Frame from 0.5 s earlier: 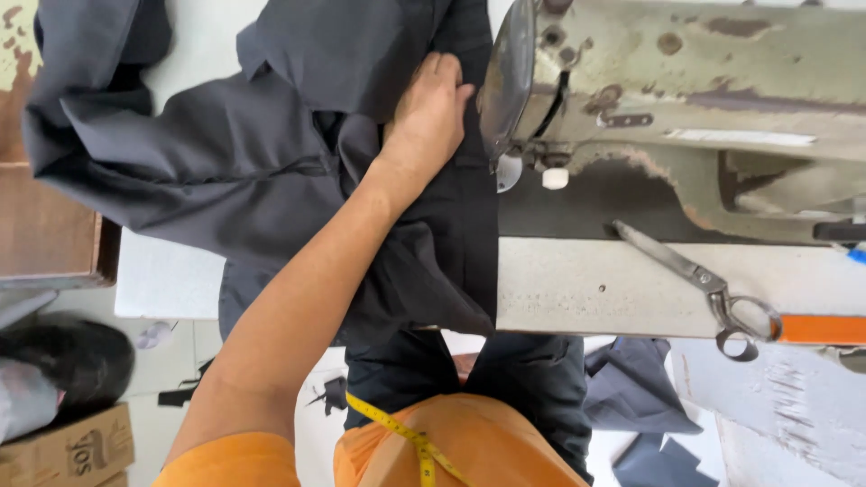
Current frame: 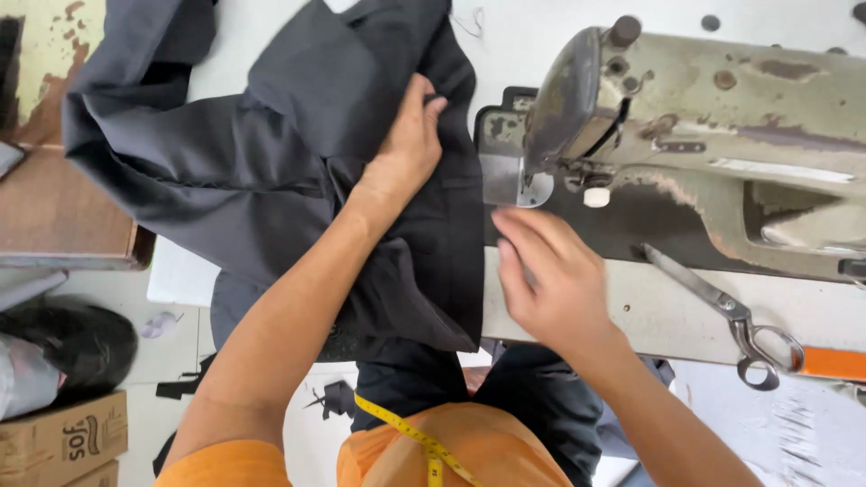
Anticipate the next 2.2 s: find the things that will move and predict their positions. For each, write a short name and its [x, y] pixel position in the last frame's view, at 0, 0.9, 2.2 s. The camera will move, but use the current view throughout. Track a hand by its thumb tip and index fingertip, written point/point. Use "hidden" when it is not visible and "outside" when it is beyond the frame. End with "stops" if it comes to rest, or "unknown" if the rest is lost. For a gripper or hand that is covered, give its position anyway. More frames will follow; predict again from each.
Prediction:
dark grey trousers: [309, 165] [312, 155] [358, 211]
left hand: [441, 94]/[428, 102] [491, 115]/[447, 63] [448, 221]/[411, 193]
right hand: [509, 239]/[499, 216] [566, 206]/[585, 217] [484, 375]/[460, 356]

